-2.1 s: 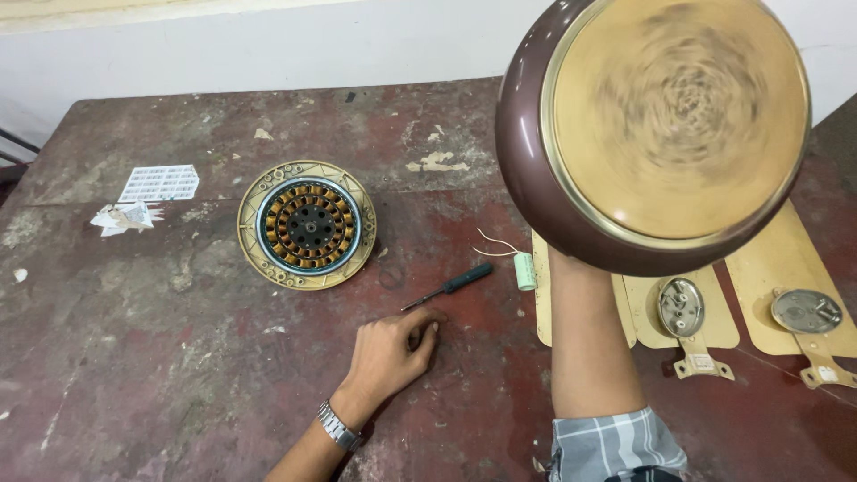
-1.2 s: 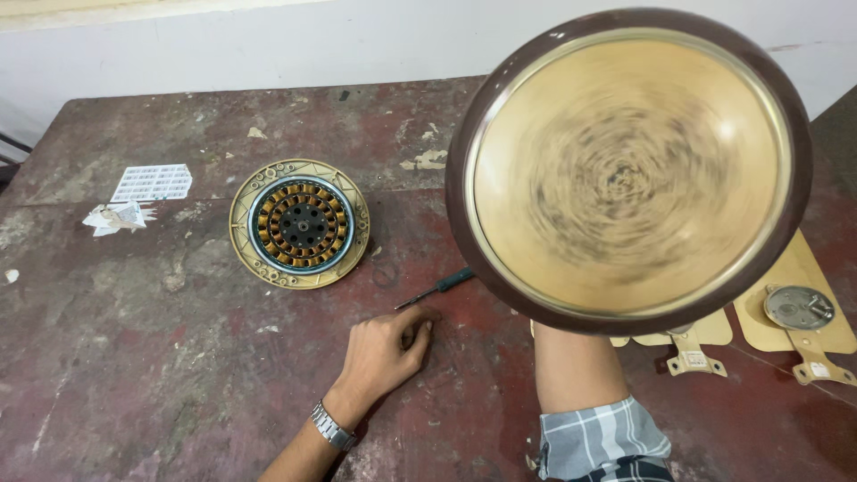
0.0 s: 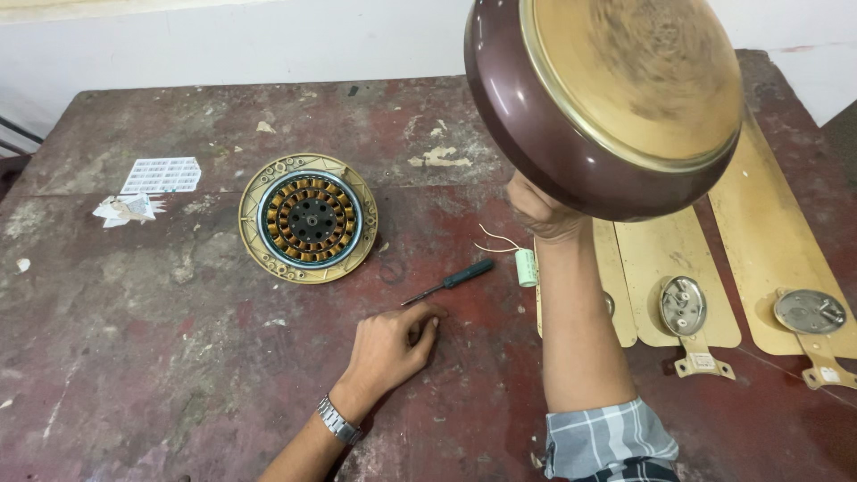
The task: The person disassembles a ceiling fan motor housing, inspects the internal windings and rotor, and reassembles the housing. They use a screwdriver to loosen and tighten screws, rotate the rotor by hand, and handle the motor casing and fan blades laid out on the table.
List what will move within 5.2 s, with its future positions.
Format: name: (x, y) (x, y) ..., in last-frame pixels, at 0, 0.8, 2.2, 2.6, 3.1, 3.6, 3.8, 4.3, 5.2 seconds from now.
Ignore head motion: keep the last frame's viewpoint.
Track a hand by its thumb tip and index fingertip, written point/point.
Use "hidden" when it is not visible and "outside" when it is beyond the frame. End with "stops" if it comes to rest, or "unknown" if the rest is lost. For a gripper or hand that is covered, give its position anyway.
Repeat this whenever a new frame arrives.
maroon and gold fan motor cover: (605, 87) (540, 77) (512, 173) (471, 210) (475, 220) (471, 233) (461, 233) (450, 130) (446, 201)
left hand: (431, 323)/(439, 312) (432, 331)/(440, 319) (431, 333)/(439, 323) (430, 330)/(440, 318) (428, 329)/(434, 314) (361, 263)/(405, 261) (377, 237)/(412, 231) (442, 153)/(418, 107) (367, 227)/(361, 194)
right hand: (589, 156)/(598, 182) (488, 161)/(526, 89) (499, 221)/(504, 172) (480, 236)/(464, 204) (489, 233)/(477, 246) (483, 239)/(439, 237) (485, 236)/(446, 230) (456, 254)/(449, 252) (437, 302)/(441, 270)

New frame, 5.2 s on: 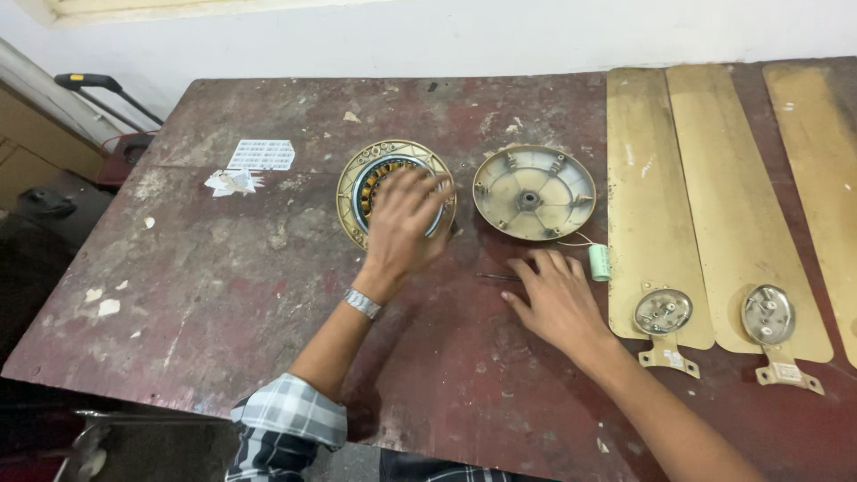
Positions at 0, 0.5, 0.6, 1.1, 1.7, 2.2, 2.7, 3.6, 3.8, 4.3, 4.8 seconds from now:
fan motor with copper windings in gold housing: (394, 194) (402, 201) (400, 203) (405, 207) (408, 208) (419, 211) (430, 213) (436, 213) (436, 216) (429, 219) (429, 220)
screwdriver with dark teal handle: (509, 278) (465, 242) (452, 226) (427, 200) (429, 232) (448, 213) (455, 238) (472, 232) (477, 224) (484, 208) (478, 240)
left hand: (449, 212)/(448, 179) (342, 185)/(358, 196) (339, 191)/(354, 198) (351, 200)/(357, 193) (359, 205)/(363, 193) (375, 209)/(373, 193) (390, 207)/(385, 201) (410, 204)/(403, 191) (413, 206)/(406, 197) (406, 203)/(397, 199) (400, 203)/(391, 201)
right hand: (509, 289)/(515, 259) (476, 250)/(478, 223) (464, 236)/(467, 212) (451, 216)/(447, 196) (444, 242)/(445, 225) (457, 230)/(455, 215) (462, 243)/(462, 230) (476, 241)/(474, 228) (469, 242)/(466, 229) (472, 231)/(480, 220) (471, 243)/(477, 229)

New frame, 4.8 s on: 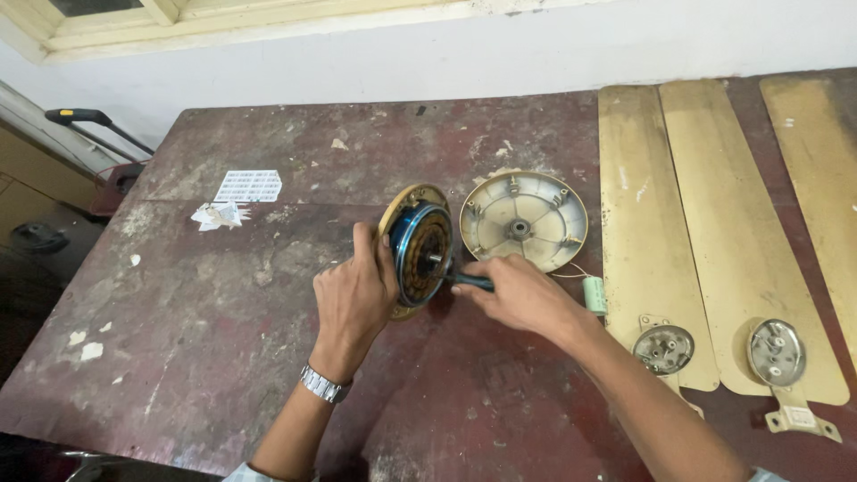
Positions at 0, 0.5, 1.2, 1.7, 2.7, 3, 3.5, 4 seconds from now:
fan motor with copper windings in gold housing: (416, 250) (421, 251) (295, 276) (128, 280) (97, 271) (78, 267) (257, 271) (332, 285)
screwdriver with dark teal handle: (463, 278) (477, 250) (470, 236) (413, 313) (396, 328) (396, 327) (434, 275) (426, 274)
left hand: (384, 237)/(375, 234) (391, 236)/(380, 254) (256, 230)/(247, 264) (28, 235)/(17, 270) outside/(11, 262) outside (222, 230)/(236, 258) (320, 252)/(314, 275)
right hand: (460, 273)/(468, 257) (460, 270)/(467, 255) (466, 254)/(474, 239) (409, 327)/(411, 313) (388, 339)/(401, 333) (386, 337)/(403, 339) (428, 273)/(434, 289) (430, 282)/(436, 272)

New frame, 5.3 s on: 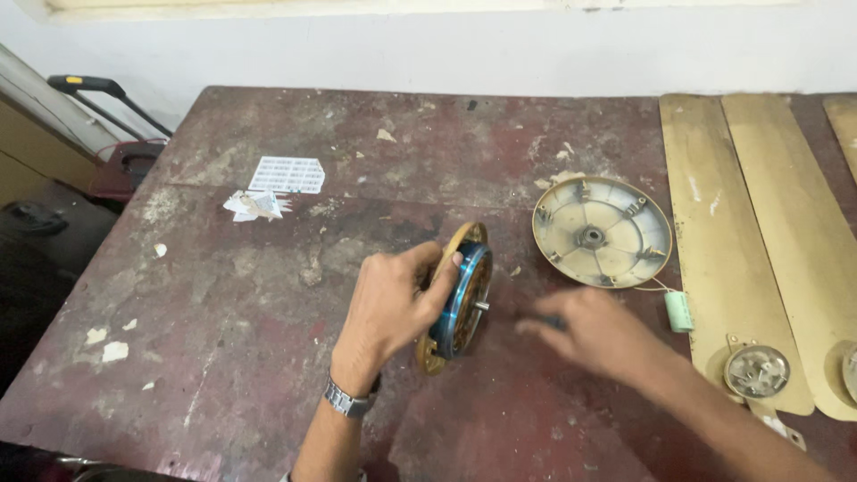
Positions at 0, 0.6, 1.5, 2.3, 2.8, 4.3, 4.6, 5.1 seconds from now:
fan motor with copper windings in gold housing: (457, 300) (458, 294) (459, 280) (457, 277) (458, 266) (471, 276) stops
screwdriver with dark teal handle: (538, 319) (540, 318) (553, 285) (563, 280) (517, 287) stops
left hand: (456, 257)/(439, 273) (458, 238)/(437, 262) (454, 226)/(436, 251) (455, 227)/(440, 240) (447, 209)/(433, 223) (447, 260)/(437, 219) (449, 259)/(439, 222) (426, 237)/(437, 220)
right hand: (523, 319)/(520, 299) (529, 320)/(527, 303) (531, 301)/(529, 284) (560, 283)/(559, 272) (514, 242)/(498, 223) (511, 268)/(517, 239) (517, 283)/(523, 240) (516, 285)/(518, 238)

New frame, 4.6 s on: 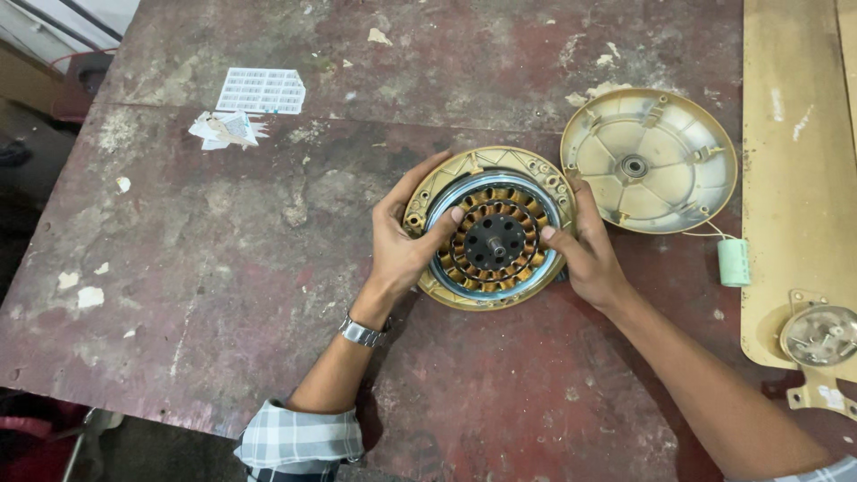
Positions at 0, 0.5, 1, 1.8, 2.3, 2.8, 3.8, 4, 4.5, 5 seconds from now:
fan motor with copper windings in gold housing: (490, 229) (494, 224) (496, 225) (500, 231) (505, 239) (507, 243) (516, 255) stops
left hand: (460, 210)/(446, 157) (430, 184)/(443, 156) (426, 188)/(444, 161) (438, 196)/(453, 166) (451, 210)/(461, 176) (465, 220)/(472, 183) (486, 237)/(488, 200) (490, 243)/(495, 204) (494, 252)/(501, 214) (496, 252)/(499, 207)
right hand: (543, 233)/(552, 177) (543, 238)/(548, 176) (540, 248)/(535, 177) (555, 294)/(581, 211) (560, 296)/(550, 255) (537, 324)/(512, 282) (554, 331)/(531, 285) (573, 326)/(544, 274) (604, 334)/(568, 291) (582, 313)/(597, 261)

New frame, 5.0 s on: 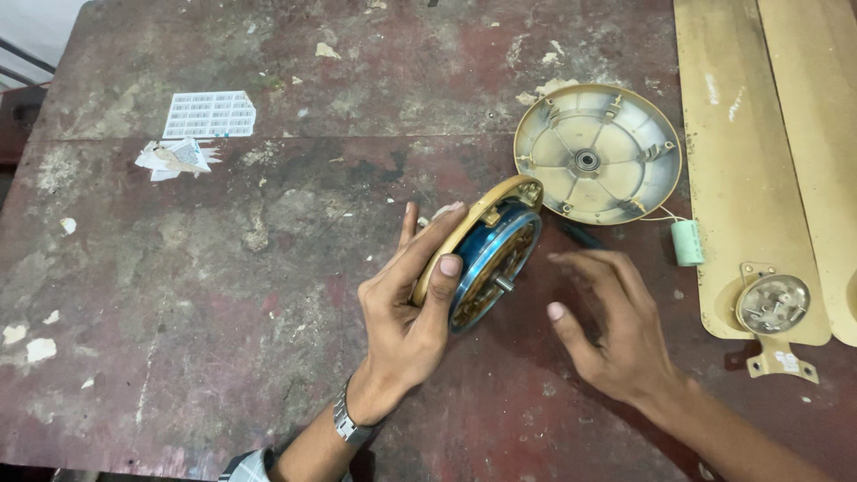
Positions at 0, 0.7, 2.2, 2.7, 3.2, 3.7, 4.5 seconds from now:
fan motor with copper windings in gold housing: (483, 256) (488, 267) (493, 274) (494, 271) (491, 280) (496, 281) (502, 277)
left hand: (456, 255)/(457, 211) (466, 298)/(461, 222) (457, 339)/(460, 240) (430, 330)/(444, 241) (434, 268)/(438, 225) (414, 251)/(421, 239) (382, 252)/(410, 257)
right hand: (552, 306)/(561, 254) (479, 343)/(516, 203) (477, 344)/(519, 207) (484, 343)/(530, 202) (489, 354)/(523, 214) (495, 355)/(530, 215) (503, 351)/(539, 203)

